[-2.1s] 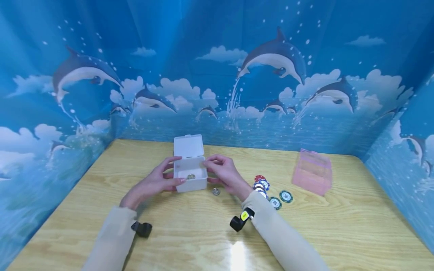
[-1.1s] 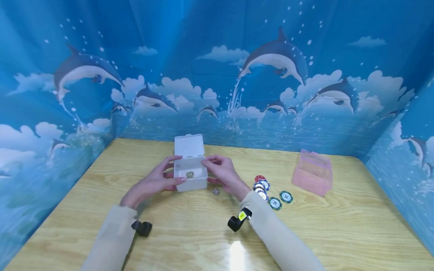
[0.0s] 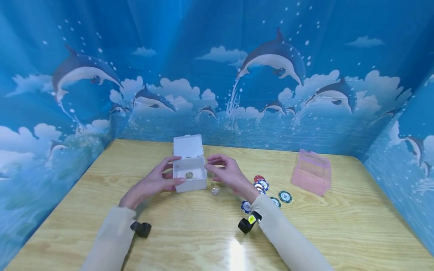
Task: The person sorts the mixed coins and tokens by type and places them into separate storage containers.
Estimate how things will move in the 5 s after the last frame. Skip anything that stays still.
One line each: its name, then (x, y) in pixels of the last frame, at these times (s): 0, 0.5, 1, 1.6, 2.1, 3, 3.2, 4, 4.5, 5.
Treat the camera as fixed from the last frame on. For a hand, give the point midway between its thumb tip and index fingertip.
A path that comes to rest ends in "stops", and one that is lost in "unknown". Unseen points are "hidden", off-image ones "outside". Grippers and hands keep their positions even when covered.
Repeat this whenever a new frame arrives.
silver coin: (215, 191) (215, 191) (215, 191) (215, 191) (215, 192) (217, 191) (218, 189) (225, 175) (227, 172) (224, 171)
right hand: (206, 163) (217, 164) (220, 173) (216, 186) (214, 192) (217, 193) (220, 192) (223, 175) (225, 172) (222, 170)

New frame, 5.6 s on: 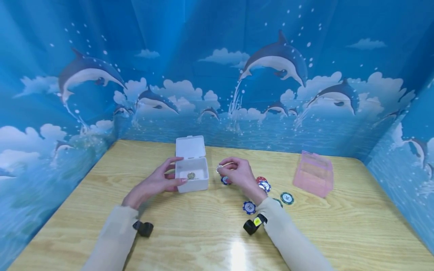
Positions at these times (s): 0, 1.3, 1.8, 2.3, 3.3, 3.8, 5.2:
silver coin: (220, 169) (207, 164) (205, 165) (202, 172) hidden hidden hidden
left hand: (183, 169) (183, 168) (183, 168) (184, 168) (183, 168) (179, 167) (172, 171)
right hand: (218, 167) (206, 162) (203, 163) (202, 163) (206, 162) (206, 163) (239, 168)

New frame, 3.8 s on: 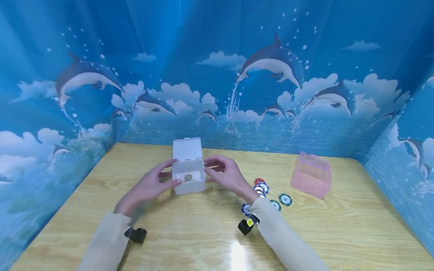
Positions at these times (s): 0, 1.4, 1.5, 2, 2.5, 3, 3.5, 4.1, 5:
right hand: (204, 165) (237, 170) (241, 170) (257, 170) (274, 168) (296, 165) (318, 166) (325, 174) (322, 186)

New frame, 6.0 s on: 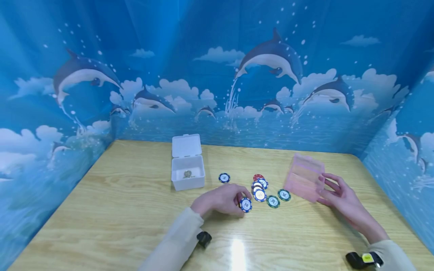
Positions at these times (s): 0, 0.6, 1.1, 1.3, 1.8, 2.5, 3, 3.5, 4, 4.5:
blue poker chip: (245, 205) (246, 204) (259, 192) (264, 189) (275, 181) (291, 178) (294, 176) (295, 182) stops
left hand: (248, 209) (247, 208) (260, 196) (265, 192) (277, 184) (293, 180) (296, 178) (297, 179) (285, 182) (267, 190)

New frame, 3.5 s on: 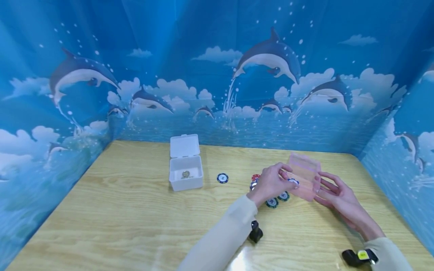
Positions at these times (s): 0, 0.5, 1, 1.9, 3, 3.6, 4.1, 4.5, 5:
blue poker chip: (259, 197) (259, 197) (259, 197) (257, 195) (254, 198) (253, 197) (258, 186) (266, 179) (277, 177)
left hand: (295, 179) (284, 182) (265, 190) (260, 197) (255, 201) (254, 201) (260, 190) (269, 182) (280, 179)

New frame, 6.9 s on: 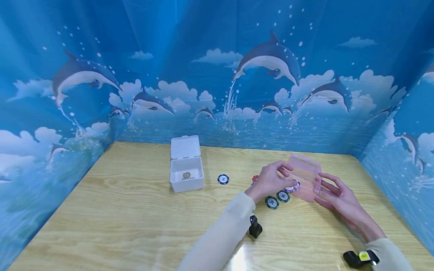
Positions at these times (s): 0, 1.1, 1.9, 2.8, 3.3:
left hand: (295, 177) (272, 177) (259, 188) (257, 195) (256, 192)

